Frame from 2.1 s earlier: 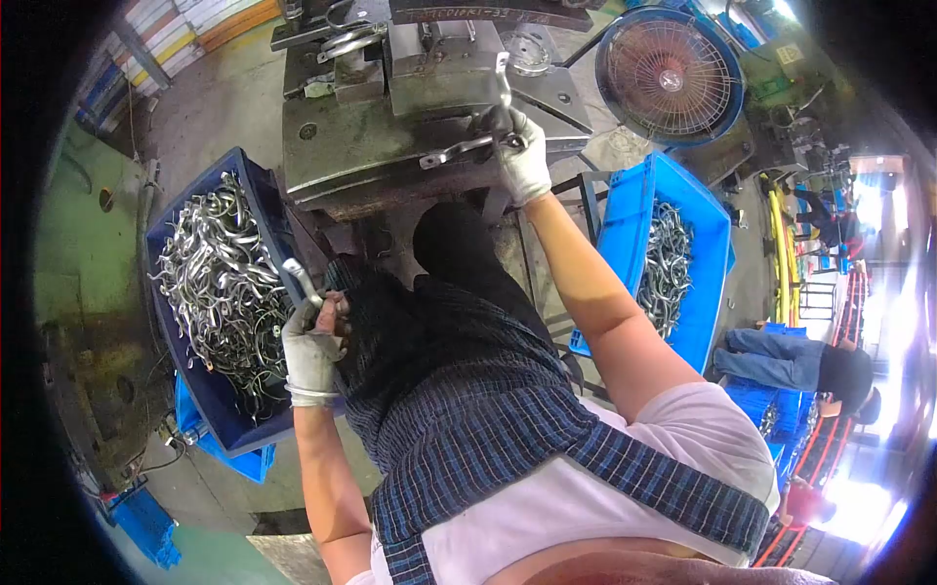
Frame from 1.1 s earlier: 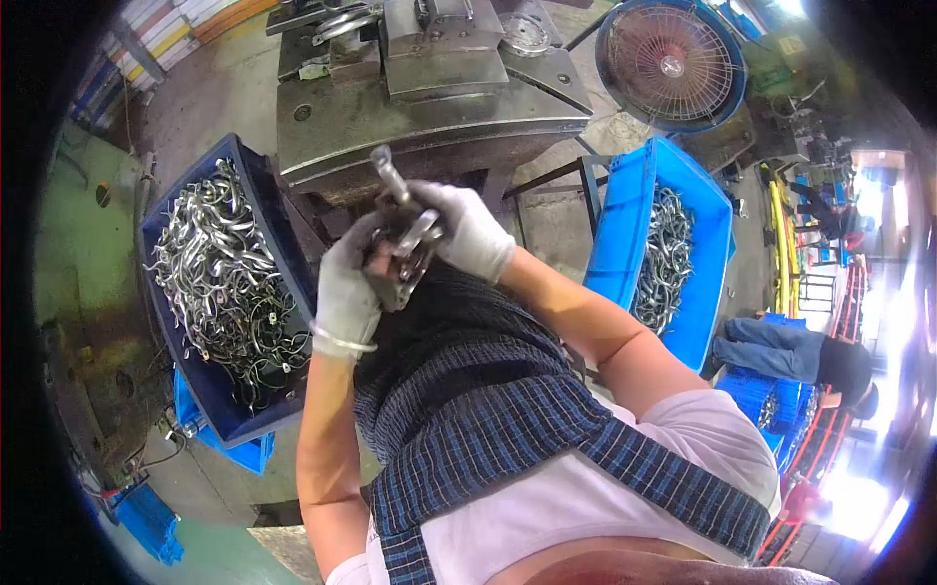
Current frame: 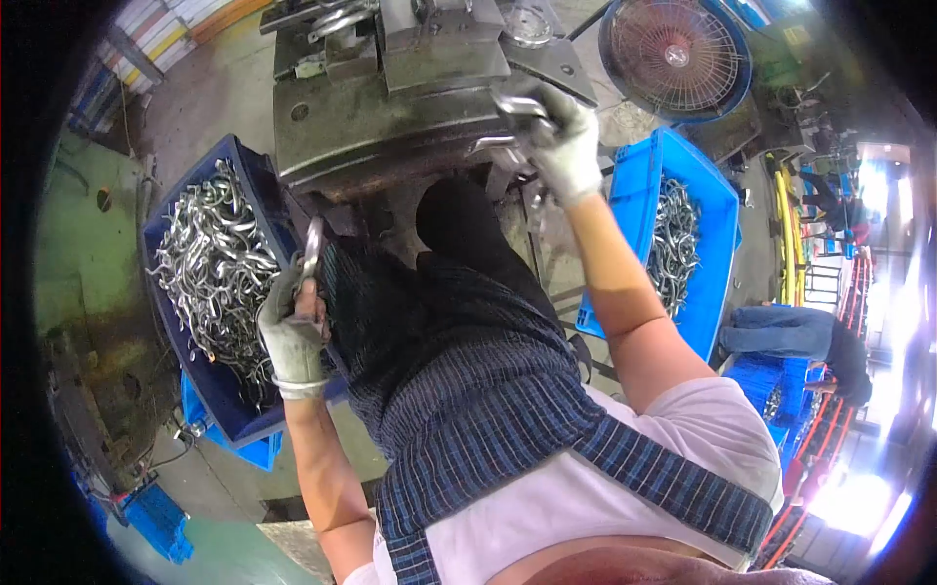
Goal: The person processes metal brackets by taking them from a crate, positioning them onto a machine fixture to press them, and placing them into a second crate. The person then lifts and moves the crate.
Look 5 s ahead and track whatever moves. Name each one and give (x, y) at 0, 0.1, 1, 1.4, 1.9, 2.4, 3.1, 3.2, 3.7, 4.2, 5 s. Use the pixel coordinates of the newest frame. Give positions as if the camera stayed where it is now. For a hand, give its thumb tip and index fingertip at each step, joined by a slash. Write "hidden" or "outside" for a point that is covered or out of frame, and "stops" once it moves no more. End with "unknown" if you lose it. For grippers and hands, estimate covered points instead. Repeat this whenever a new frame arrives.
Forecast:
bunch of metal brackets: (515, 132) (505, 190) (494, 104) (639, 85) hidden hidden hidden hidden hidden hidden hidden
bunch of metal brackets: hidden hidden hidden hidden (262, 370) (411, 178) (483, 74) (484, 68) (374, 289) (528, 103) (486, 80)
left hand: (312, 278)/(309, 264) (338, 269)/(336, 254) (331, 349)/(336, 347) (248, 338)/(256, 337) (197, 349)/(212, 330) (299, 339)/(290, 333) (298, 321)/(298, 320) (281, 323)/(280, 319) (370, 302)/(361, 286) (347, 305)/(354, 310) (364, 299)/(369, 301)
right hand: (514, 128)/(502, 96) (504, 184)/(474, 139) (504, 94)/(498, 70) (639, 107)/(642, 96) (405, 232)/(377, 190) (439, 175)/(424, 185) (488, 71)/(489, 74) (479, 89)/(484, 89) (371, 282)/(355, 270) (518, 107)/(507, 101) (492, 105)/(475, 90)

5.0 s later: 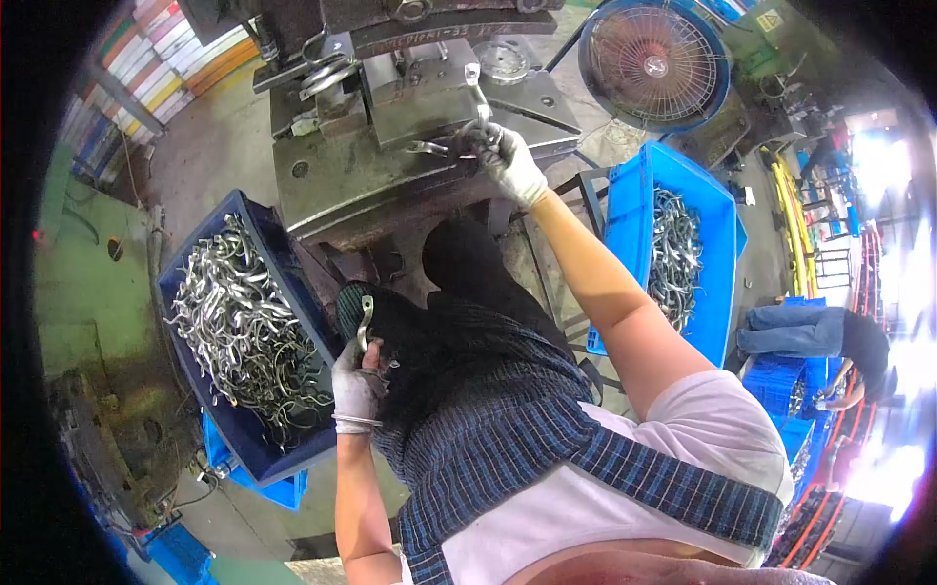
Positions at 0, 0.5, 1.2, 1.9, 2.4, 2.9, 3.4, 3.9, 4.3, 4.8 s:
bunch of metal brackets: (468, 124) (474, 131) (477, 161) (493, 136) hidden hidden hidden hidden hidden hidden
bunch of metal brackets: hidden hidden hidden hidden hidden hidden (298, 399) (303, 436) (303, 415) (309, 340)
left hand: (376, 341)/(381, 343) (345, 325)/(344, 322) (317, 317)/(319, 307) (303, 397)/(301, 391) (293, 385)/(271, 390) (297, 383)/(299, 387) (301, 408)/(307, 408) (298, 444)/(299, 430) (278, 400)/(285, 405) (287, 344)/(286, 317)
right hand: (477, 147)/(459, 136) (478, 159)/(471, 151) (478, 160)/(474, 135) (486, 141)/(486, 114) (680, 248)/(693, 223) (648, 211)/(652, 203) (438, 271)/(427, 256) (279, 391)/(286, 401) (468, 139)/(466, 132) (462, 137)/(458, 127)

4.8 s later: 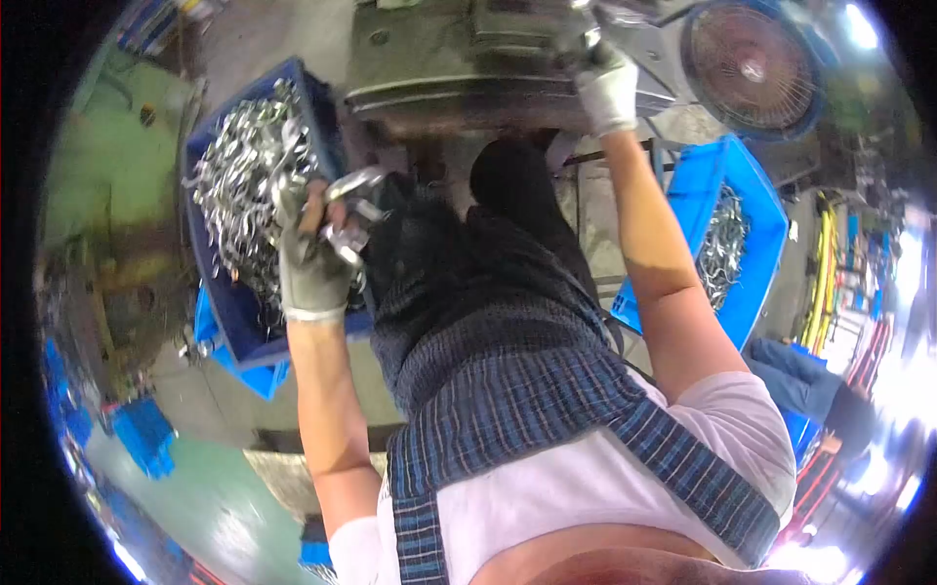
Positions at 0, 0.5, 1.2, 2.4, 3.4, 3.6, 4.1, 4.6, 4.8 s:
bunch of metal brackets: (344, 212) (343, 188) (382, 210) (414, 198) (435, 144) (502, 164) (573, 68) (572, 68) (577, 183)
left hand: (318, 211)/(325, 182) (350, 194)/(354, 203) (366, 190)/(385, 195) (420, 197)/(430, 198) (447, 197)/(459, 172) (494, 193)/(500, 183) (422, 193)/(431, 192) (421, 208)/(414, 188) (464, 262)/(451, 225)
right hand: (570, 54)/(568, 44) (520, 147)/(511, 123) (581, 64)/(581, 43) (595, 56)/(601, 38) (548, 163)/(536, 146) (519, 175)/(500, 159) (580, 59)/(582, 42) (583, 67)/(594, 42) (552, 135)/(534, 121)

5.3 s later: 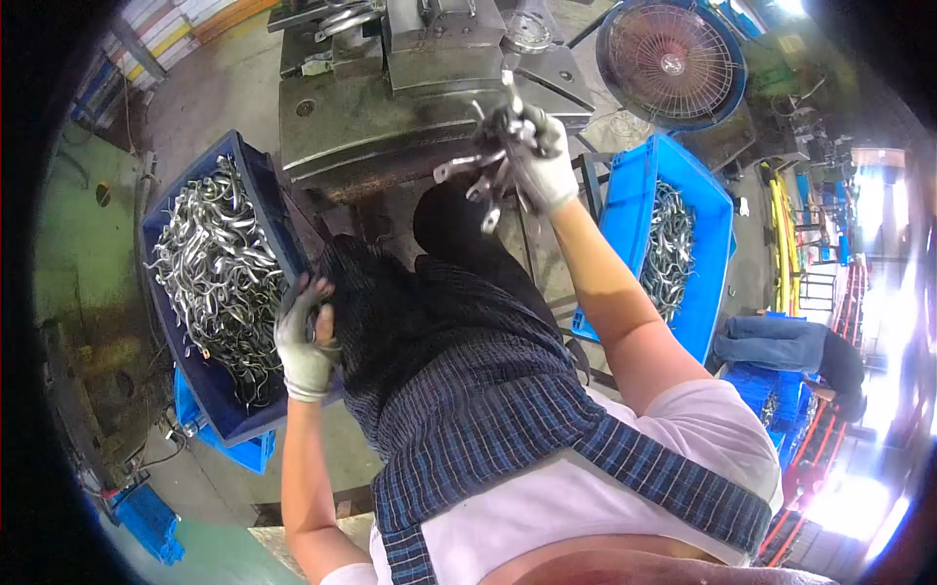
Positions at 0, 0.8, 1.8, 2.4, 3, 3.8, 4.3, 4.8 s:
bunch of metal brackets: (495, 154) (523, 90) hidden hidden hidden hidden hidden hidden
bunch of metal brackets: hidden hidden hidden (274, 363) (262, 344) (240, 394) (282, 364) (343, 312)
left hand: (332, 307)/(323, 286) (270, 356)/(267, 352) (294, 334)/(284, 331) (259, 353)/(266, 341) (247, 342)/(254, 323) (219, 385)/(238, 383) (241, 364)/(263, 357) (293, 308)/(324, 314)
right hand: (501, 133)/(490, 115) (525, 105)/(518, 78) (674, 212)/(679, 208) (369, 344)/(331, 314) (346, 472)/(279, 474) (243, 390)/(231, 370) (283, 323)/(284, 329) (375, 308)/(366, 303)

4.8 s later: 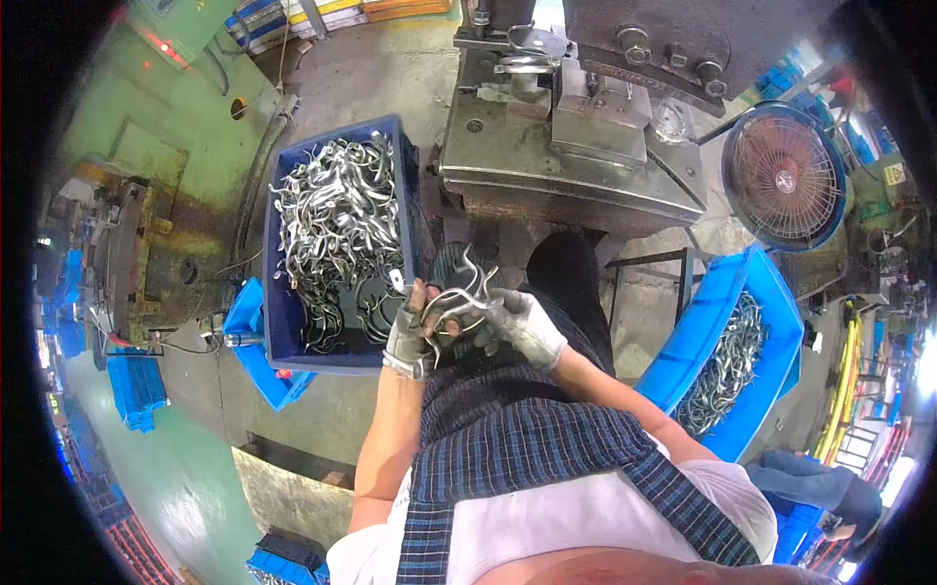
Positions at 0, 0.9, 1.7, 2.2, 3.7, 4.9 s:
bunch of metal brackets: (454, 300) (405, 295) (494, 276) (475, 261) (465, 245) (432, 255)
left hand: (413, 278)/(436, 295) (422, 296)/(430, 291) (498, 266)/(498, 261) (472, 254)/(479, 247) (452, 251)/(469, 235) (443, 251)/(447, 255)
right hand: (484, 307)/(475, 302) (610, 300)/(599, 311) (633, 175)/(632, 173) (618, 176)/(623, 161) (624, 183)/(630, 165) (634, 186)/(637, 169)

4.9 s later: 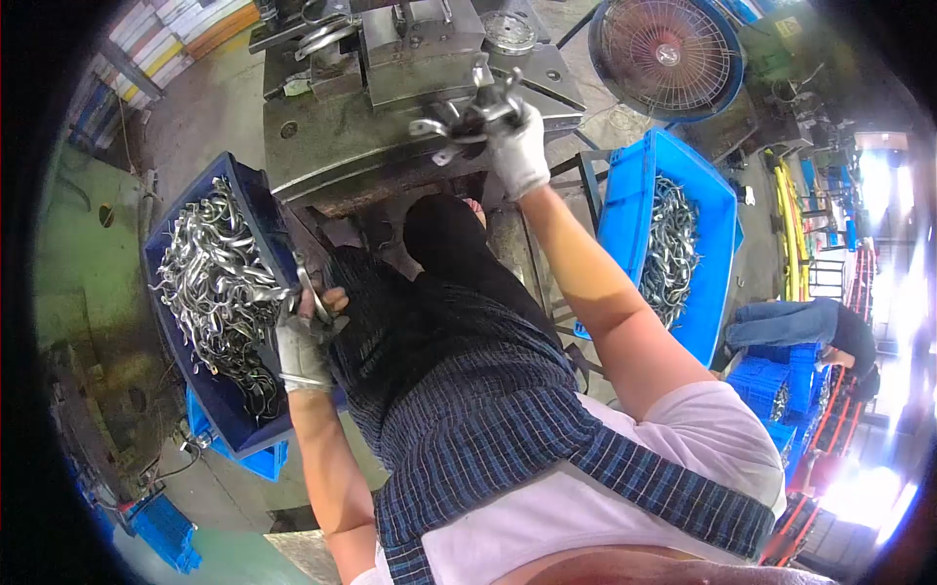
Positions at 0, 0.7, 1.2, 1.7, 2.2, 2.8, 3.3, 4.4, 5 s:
bunch of metal brackets: (297, 292) (304, 259) (315, 260) (419, 237) (470, 119) (460, 243) (472, 137) (674, 164) hidden
left hand: (304, 285)/(313, 283) (321, 280)/(327, 277) (313, 265)/(324, 258) (329, 221)/(343, 219) (313, 256)/(327, 262) (290, 278)/(313, 284) (276, 314)/(271, 310) (303, 344)/(286, 353) (299, 336)/(290, 350)
right hand: (482, 118)/(479, 96) (483, 94)/(473, 89) (484, 128)/(478, 109) (427, 218)/(411, 190) (473, 108)/(471, 87) (445, 211)/(416, 185) (489, 124)/(485, 108) (678, 163)/(687, 153) (687, 218)/(696, 210)

